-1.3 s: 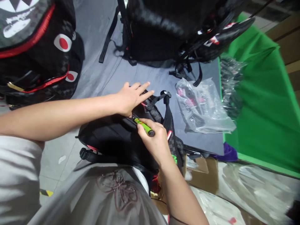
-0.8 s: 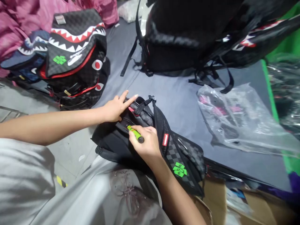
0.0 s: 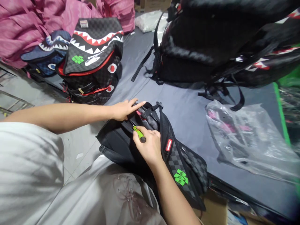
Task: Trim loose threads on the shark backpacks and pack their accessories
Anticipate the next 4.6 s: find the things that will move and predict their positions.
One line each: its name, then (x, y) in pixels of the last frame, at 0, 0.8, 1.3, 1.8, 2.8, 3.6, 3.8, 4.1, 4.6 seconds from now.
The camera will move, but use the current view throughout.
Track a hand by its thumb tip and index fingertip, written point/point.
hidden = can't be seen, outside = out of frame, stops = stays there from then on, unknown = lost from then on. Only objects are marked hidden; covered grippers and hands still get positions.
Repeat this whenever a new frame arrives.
black checkered shark backpack: (152, 150) (148, 148) (147, 144) (147, 144) (144, 144) (143, 143) stops
lime green pen-shaped trimming tool: (139, 133) (135, 129) (131, 125) stops
left hand: (125, 118)/(145, 103) (124, 118)/(132, 98) stops
right hand: (135, 132)/(134, 130) (132, 127)/(130, 123) (128, 125)/(125, 120) (129, 126)/(127, 120) stops

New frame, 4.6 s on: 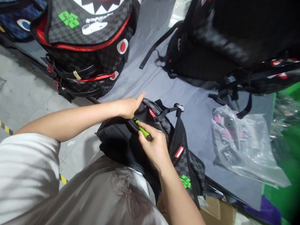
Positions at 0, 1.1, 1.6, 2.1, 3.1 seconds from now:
lime green pen-shaped trimming tool: (143, 130) (247, 175) (257, 183) hidden hidden
left hand: (131, 116)/(143, 93) (136, 115)/(146, 91) (139, 114)/(147, 91) (142, 115)/(149, 92) (135, 128)/(137, 104)
right hand: (140, 131)/(135, 122) (247, 172)/(244, 169) (233, 161)/(232, 157) (257, 188)/(253, 181) (152, 132)/(146, 131)

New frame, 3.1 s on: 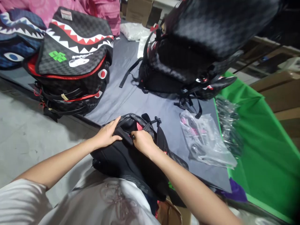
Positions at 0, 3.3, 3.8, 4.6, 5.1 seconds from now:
black checkered shark backpack: (134, 156) (265, 38) stops
lime green pen-shaped trimming tool: hidden hidden hidden (222, 199) (171, 173)
black checkered shark backpack: (75, 53) (75, 53) (69, 49) (127, 139) (130, 143)
left hand: (121, 138)/(121, 116) (264, 76)/(260, 75) (94, 77)/(88, 67) (88, 137)/(90, 139) (135, 155)/(143, 147)

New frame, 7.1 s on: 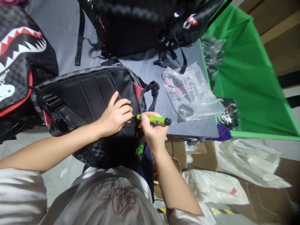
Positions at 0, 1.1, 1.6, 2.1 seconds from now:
black checkered shark backpack: (96, 116) (99, 123) (58, 184) outside
left hand: (131, 118)/(130, 118) (134, 119)/(131, 114) (128, 121)/(123, 112) (116, 137)/(114, 127)

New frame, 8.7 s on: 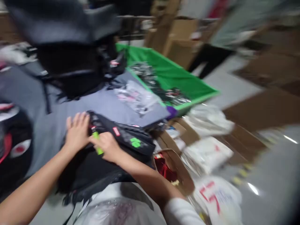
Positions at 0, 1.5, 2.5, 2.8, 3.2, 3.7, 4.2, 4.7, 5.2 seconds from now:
lime green pen-shaped trimming tool: hidden (98, 138) (97, 139) (97, 140) (98, 139) (89, 145) (89, 147) (90, 147) (85, 145)
black checkered shark backpack: hidden (99, 154) (96, 154) (98, 153) (99, 152) (100, 152) (103, 154) (105, 152) (104, 150)

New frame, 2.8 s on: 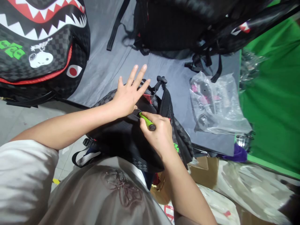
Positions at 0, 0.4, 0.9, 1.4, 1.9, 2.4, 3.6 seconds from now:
lime green pen-shaped trimming tool: (146, 121) (147, 121) (135, 119) (134, 121) (135, 122) (132, 116) (134, 116)
black checkered shark backpack: (136, 131) (137, 132) (139, 134) (139, 136) (142, 137) (142, 133) (140, 133)
left hand: (139, 105)/(152, 77) (137, 106)/(154, 77) (123, 111)/(137, 72) (124, 110)/(139, 74) (122, 105)/(138, 78) stops
right hand: (140, 118)/(138, 113) (141, 118)/(138, 113) (133, 118)/(130, 112) (131, 119)/(128, 114) (131, 120)/(129, 115) (127, 116)/(125, 110) (128, 115)/(127, 110)

